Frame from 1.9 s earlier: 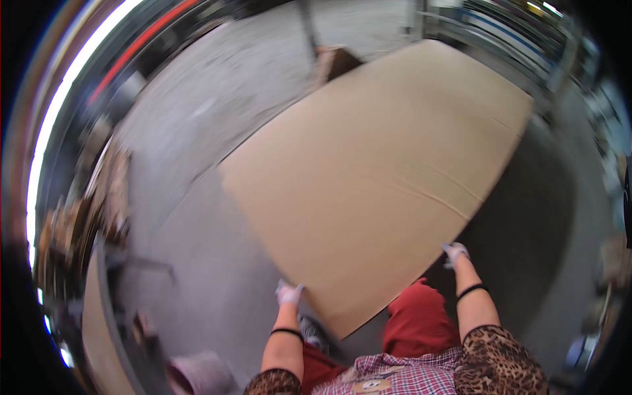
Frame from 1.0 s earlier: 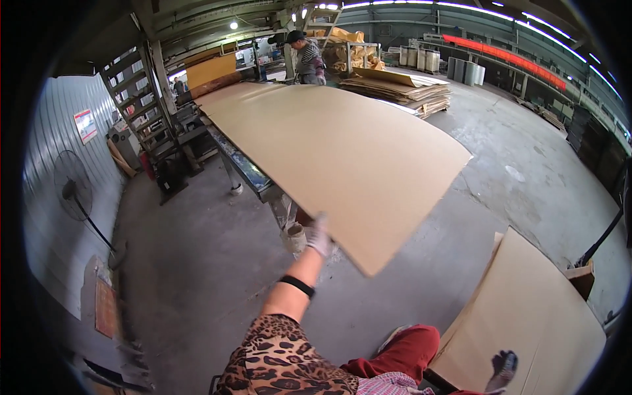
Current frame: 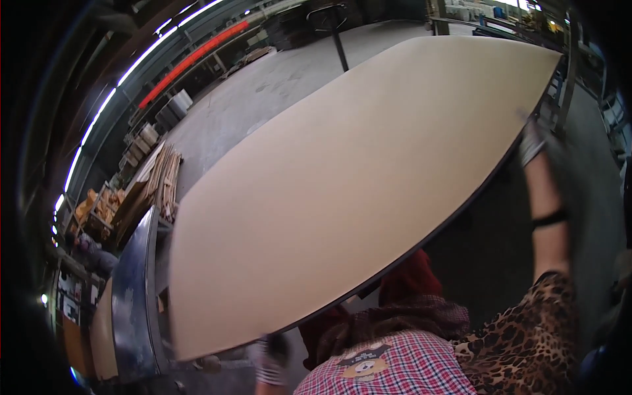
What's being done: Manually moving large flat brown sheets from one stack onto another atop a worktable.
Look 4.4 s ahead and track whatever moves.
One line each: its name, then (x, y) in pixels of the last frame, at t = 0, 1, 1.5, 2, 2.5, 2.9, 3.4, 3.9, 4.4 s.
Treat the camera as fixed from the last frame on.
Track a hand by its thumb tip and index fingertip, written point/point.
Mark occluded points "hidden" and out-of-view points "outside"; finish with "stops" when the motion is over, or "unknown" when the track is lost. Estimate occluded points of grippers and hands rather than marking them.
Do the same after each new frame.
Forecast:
large flat brown sheet: (341, 178) (419, 152) (423, 154) (387, 161) (319, 200) (319, 200) (319, 200) hidden hidden
large flat brown sheet: (102, 336) (102, 336) (102, 336) (102, 336) (102, 336) (130, 318) (165, 282) (367, 147) (410, 146)
left hand: (255, 338)/(262, 328) (308, 268)/(307, 269) (333, 277)/(330, 278) (348, 276)/(340, 276) (214, 371)/(220, 364) (180, 346)/(184, 341) (233, 318)/(237, 306) (216, 326)/(224, 320) (295, 275)/(281, 272)
right hand: (518, 109)/(513, 105) (443, 198)/(447, 200) (436, 232)/(440, 235) (448, 231)/(453, 234) (460, 214)/(451, 214) (378, 196)/(369, 200) (348, 217)/(342, 215) (532, 82)/(526, 85) (447, 191)/(447, 195)

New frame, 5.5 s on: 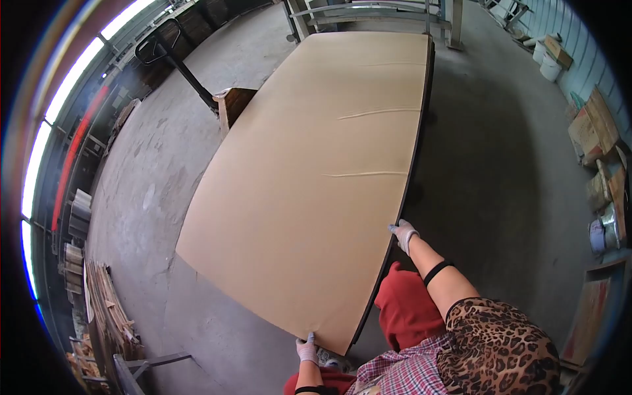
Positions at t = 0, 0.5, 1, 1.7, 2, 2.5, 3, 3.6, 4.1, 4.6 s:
large flat brown sheet: (326, 158) (298, 186) (258, 262) (258, 262) (258, 262) hidden hidden hidden hidden hidden
large flat brown sheet: outside outside outside outside (186, 394) (232, 290) (314, 206) (301, 175) (322, 161) (303, 186)
left hand: (310, 333)/(305, 334) (310, 336)/(301, 337) outside outside outside outside (289, 394)/outside (274, 348)/(269, 346) (302, 325)/(290, 325) (268, 351)/(260, 349)
right hand: (387, 227)/(391, 225) (390, 223)/(393, 219) (392, 226)/(385, 223) outside (260, 318)/(253, 310) (477, 15)/(459, 11) (406, 216)/(404, 215) (384, 214)/(386, 215) (393, 229)/(398, 227) (393, 243)/(397, 240)

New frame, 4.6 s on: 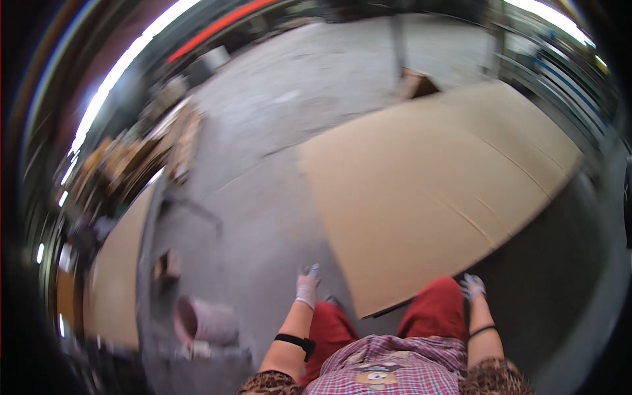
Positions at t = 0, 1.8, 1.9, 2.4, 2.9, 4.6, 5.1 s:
large flat brown sheet: (117, 276) (317, 229) (386, 199) (437, 189) (441, 176) (337, 231) (337, 231)
large flat brown sheet: hidden (109, 324) (109, 324) (109, 324) (109, 324) (109, 324) (127, 296)
left hand: (311, 271)/(304, 266) (176, 320)/(186, 313) (216, 314)/(223, 310) (297, 287)/(275, 277) (299, 269)/(293, 261) (178, 370)/(187, 363) (160, 343)/(167, 337)
right hand: (464, 274)/(466, 275) (599, 155)/(592, 150) (584, 155)/(578, 149) (486, 238)/(485, 240) (481, 246)/(480, 246) (439, 242)/(434, 238) (348, 286)/(346, 283)

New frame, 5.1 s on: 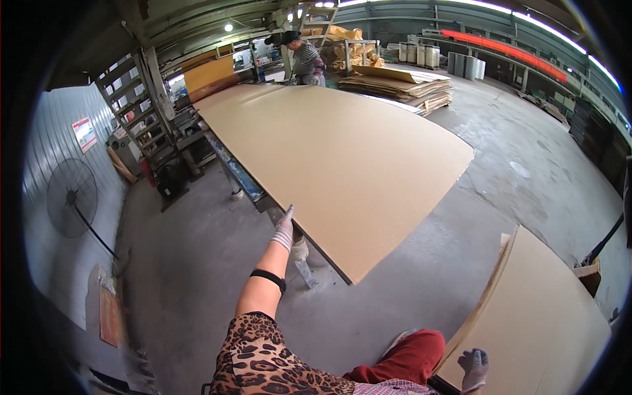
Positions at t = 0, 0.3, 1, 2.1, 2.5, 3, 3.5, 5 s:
large flat brown sheet: (341, 153) (376, 163) (579, 366) (553, 360) (551, 366) (544, 347) (526, 324) (526, 324)
large flat brown sheet: (222, 97) (222, 97) (222, 97) (222, 97) (222, 97) (222, 97) (222, 97) (578, 347)
left hand: (294, 206)/(303, 209) (421, 260)/(424, 261) (343, 241)/(352, 244) (457, 319)/(459, 311) (451, 335)/(454, 321) (451, 339)/(452, 327) (298, 271)/(304, 275) (317, 227)/(333, 229)
right hand: (479, 352)/(476, 348) (434, 331)/(434, 320) unknown

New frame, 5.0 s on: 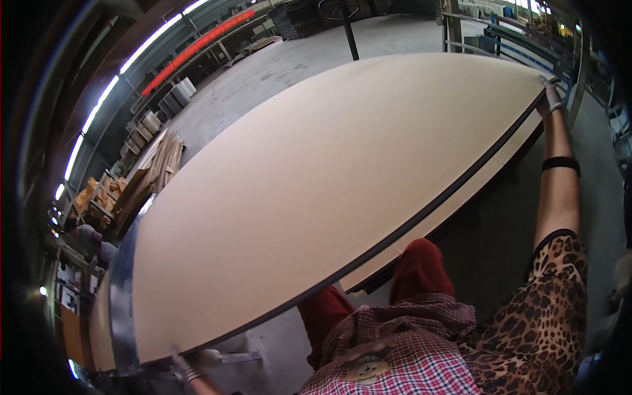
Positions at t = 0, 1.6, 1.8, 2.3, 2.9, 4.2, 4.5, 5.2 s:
large flat brown sheet: (321, 178) (432, 158) (423, 158) (396, 172) (396, 172) (396, 172) (396, 172) hidden
large flat brown sheet: (100, 326) (100, 326) (100, 326) (100, 326) (100, 326) (402, 153) (444, 136) (424, 147)
left hand: (172, 345)/(182, 334) (331, 259)/(323, 254) (331, 260)/(323, 255) (292, 266)/(288, 269) (184, 365)/(192, 357) (194, 316)/(204, 312) (327, 310)/(337, 305) (299, 268)/(297, 263)
right hand: (532, 77)/(525, 78) (445, 230)/(448, 234) (445, 230)/(448, 236) (452, 238)/(451, 242) (335, 250)/(335, 251) (554, 87)/(544, 85) (454, 192)/(449, 190) (462, 206)/(462, 210)

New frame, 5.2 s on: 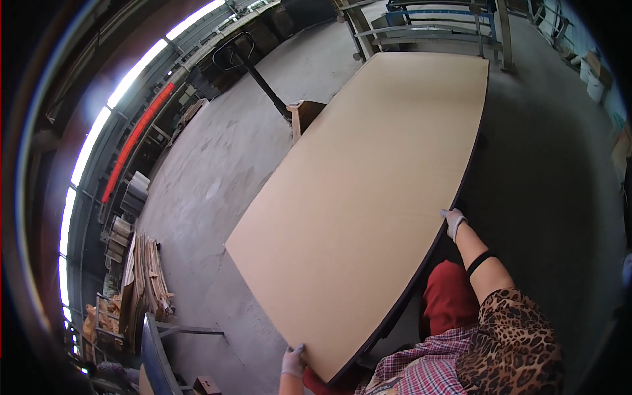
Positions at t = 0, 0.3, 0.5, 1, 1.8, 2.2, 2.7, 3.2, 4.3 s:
large flat brown sheet: (370, 188) (381, 174) (380, 172) (357, 196) (253, 351) (253, 351) (253, 351) (253, 351) hidden
large flat brown sheet: outside outside outside outside outside outside (212, 362) (317, 240) (376, 171)
left hand: (303, 345)/(300, 340) (342, 327)/(330, 323) (340, 328)/(325, 326) (349, 328)/(337, 332) outside (254, 382)/(259, 373) outside outside (334, 320)/(318, 319)
right hand: (441, 210)/(443, 213) (433, 233)/(437, 235) (433, 234)/(439, 235) (433, 237)/(439, 236) (386, 244)/(385, 241) (296, 371)/(292, 368) (413, 83)/(391, 79) (442, 170)/(429, 167) (429, 235)/(433, 236)

